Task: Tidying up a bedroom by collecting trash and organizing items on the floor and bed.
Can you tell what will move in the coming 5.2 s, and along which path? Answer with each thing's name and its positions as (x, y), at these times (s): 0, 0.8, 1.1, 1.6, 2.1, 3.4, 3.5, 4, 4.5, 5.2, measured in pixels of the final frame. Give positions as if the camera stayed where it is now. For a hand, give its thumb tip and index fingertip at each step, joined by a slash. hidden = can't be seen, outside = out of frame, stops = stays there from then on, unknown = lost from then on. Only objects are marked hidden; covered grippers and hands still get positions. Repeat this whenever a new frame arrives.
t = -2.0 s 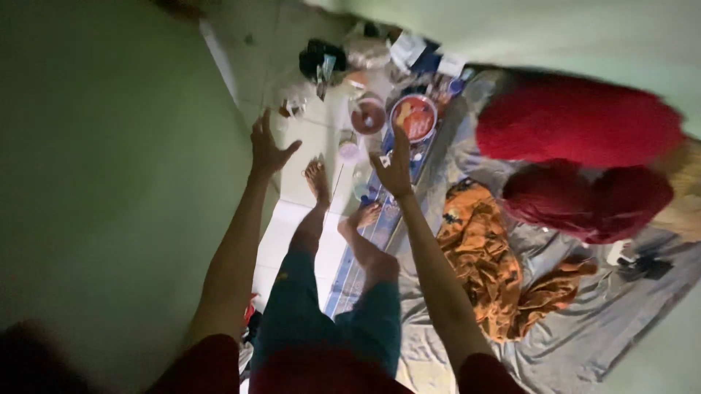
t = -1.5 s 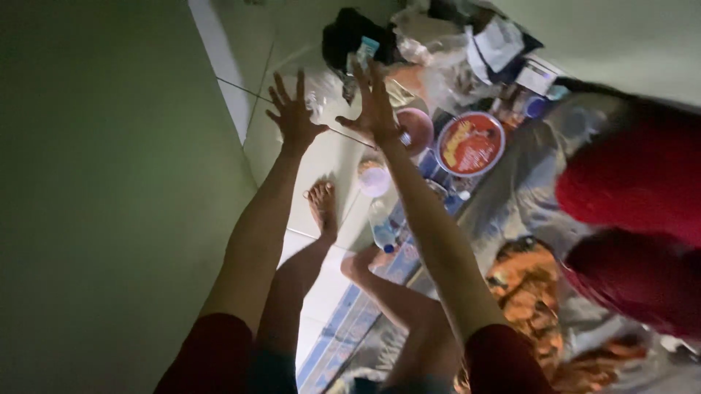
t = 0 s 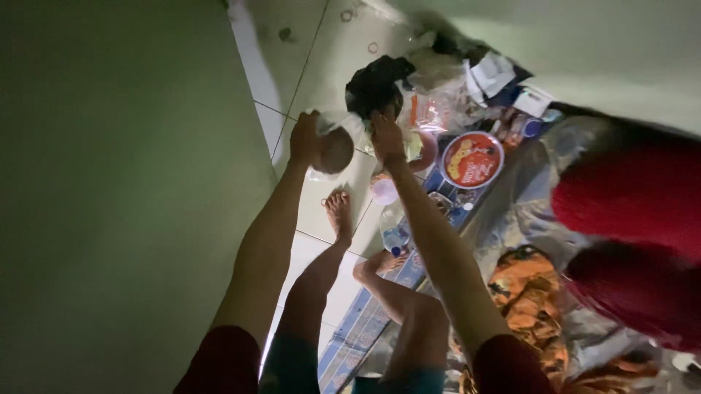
clear plastic bag with brown contents: (333, 147) (353, 268) outside outside outside outside outside hidden hidden hidden
black plastic bag bunched with wrappers: (377, 90) (502, 220) outside outside outside hidden hidden hidden hidden hidden
left hand: (331, 135)/(319, 111) (336, 236)/(297, 202) (302, 375)/(253, 340) outside outside outside outside unknown
right hand: (373, 125)/(372, 112) (448, 261)/(459, 237) outside outside outside unknown

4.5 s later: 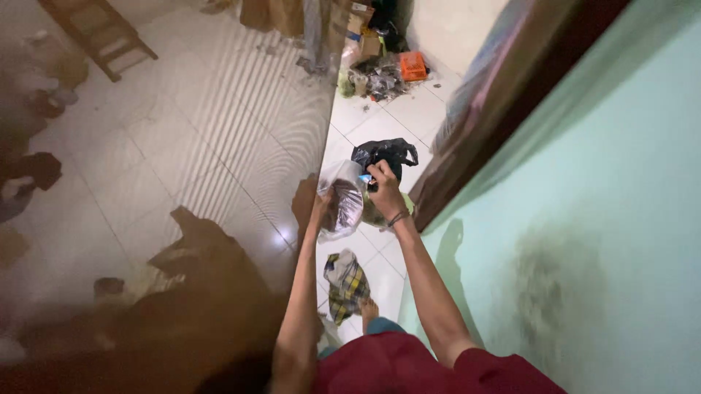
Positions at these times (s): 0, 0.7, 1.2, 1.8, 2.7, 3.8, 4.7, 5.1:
clear plastic bag with brown contents: (343, 200) (320, 44) outside outside outside (302, 32) (297, 23) (297, 23)
black plastic bag bunched with wrappers: (382, 160) (362, 46) (359, 7) outside (318, 25) (325, 60) stops
left hand: (332, 188)/(315, 179) (320, 70)/(306, 58) (324, 29)/(314, 18) (305, 2)/outside (299, 32)/(295, 29) (306, 73)/(304, 67) (301, 67)/(297, 59) (307, 13)/(305, 6)
right hand: (368, 185)/(367, 169) (351, 63)/(347, 47) (352, 26)/(348, 12) outside (311, 36)/(313, 28) (316, 70)/(326, 65) (311, 55)/(323, 49) (312, 13)/(325, 9)

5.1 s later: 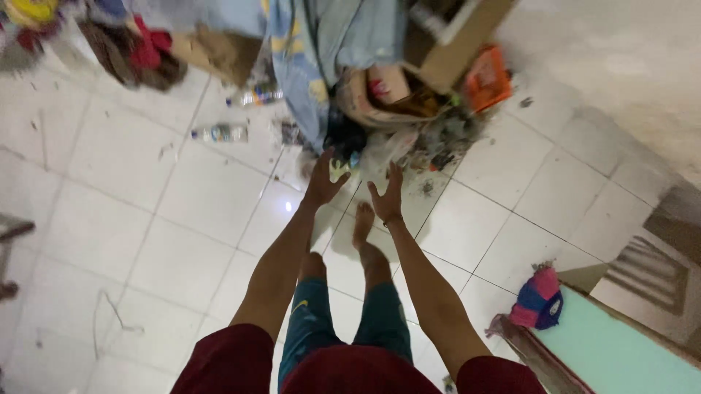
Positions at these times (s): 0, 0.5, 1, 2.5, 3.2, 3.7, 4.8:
left hand: (349, 175)/(330, 147) (502, 283)/(518, 228) outside outside outside outside outside
right hand: (368, 183)/(392, 160) (520, 310)/(577, 309) outside outside outside outside outside

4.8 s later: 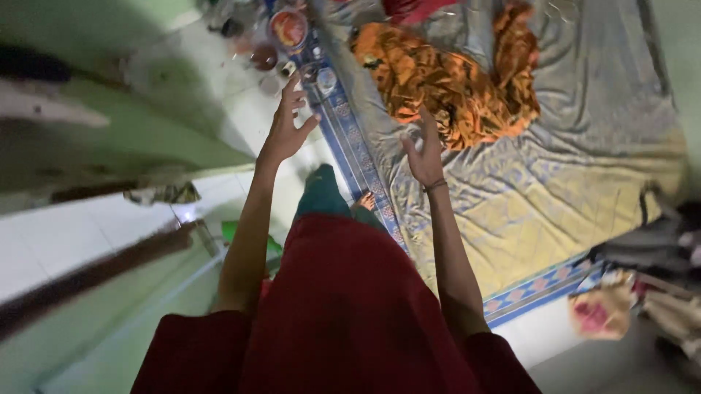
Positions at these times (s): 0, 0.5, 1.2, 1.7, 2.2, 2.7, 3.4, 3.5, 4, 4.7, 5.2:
bundle of clear plastic and black-and-white packaging: (228, 15) (228, 15) (228, 15) (228, 15) (228, 15) (228, 15) (242, 17) (242, 17) (233, 7) outside outside
left hand: (318, 120)/(293, 76) (270, 65)/(226, 22) outside outside (223, 19)/(202, 5) (246, 31)/(220, 17) (247, 41)/(234, 29) (248, 42)/(233, 29) (239, 32)/(224, 18) outside outside
right hand: (403, 137)/(423, 109) (350, 29)/outside outside outside outside (253, 16)/outside (254, 25)/outside (254, 26)/(245, 2) (249, 21)/outside outside outside

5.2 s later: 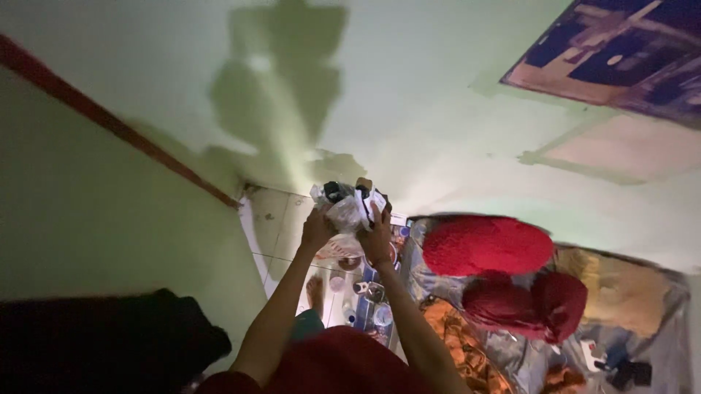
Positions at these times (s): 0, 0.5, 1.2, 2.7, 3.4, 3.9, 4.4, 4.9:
bundle of clear plastic and black-and-white packaging: (349, 208) (335, 249) outside outside outside outside outside outside
left hand: (341, 230)/(333, 206) (330, 264)/(315, 235) outside outside outside outside outside outside
right hand: (360, 228)/(373, 201) (350, 261)/(358, 231) outside outside outside outside outside outside

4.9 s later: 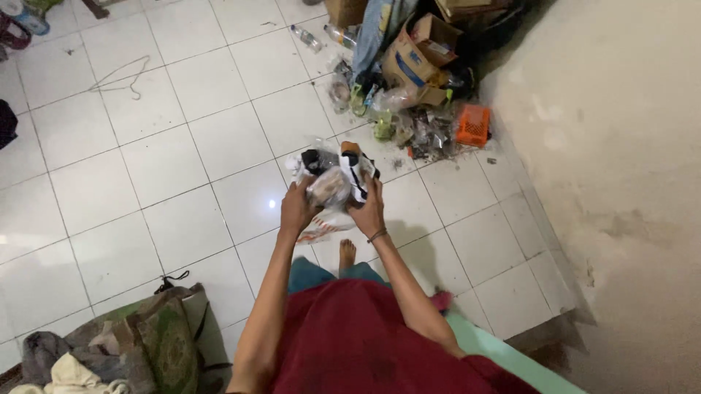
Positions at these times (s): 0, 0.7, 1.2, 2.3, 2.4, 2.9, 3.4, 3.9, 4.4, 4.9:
bundle of clear plastic and black-and-white packaging: (333, 182) (299, 39) outside (368, 51) (371, 60) (373, 60) (373, 60) (373, 60) hidden hidden
left hand: (322, 205)/(314, 177) (283, 59)/(281, 32) outside (355, 52)/(369, 42) (358, 63)/(370, 55) (363, 51)/(378, 40) (305, 7)/(310, 14) (325, 54)/(332, 63) (350, 171)/(353, 180) (350, 305)/(351, 313)
right hand: (347, 198)/(365, 167) (307, 65)/(328, 38) outside (360, 55)/(379, 58) (365, 61)/(383, 64) (360, 56)/(384, 69) (305, 63)/(310, 76) (270, 119)/(271, 133) (279, 191)/(278, 205) (290, 297)/(285, 309)

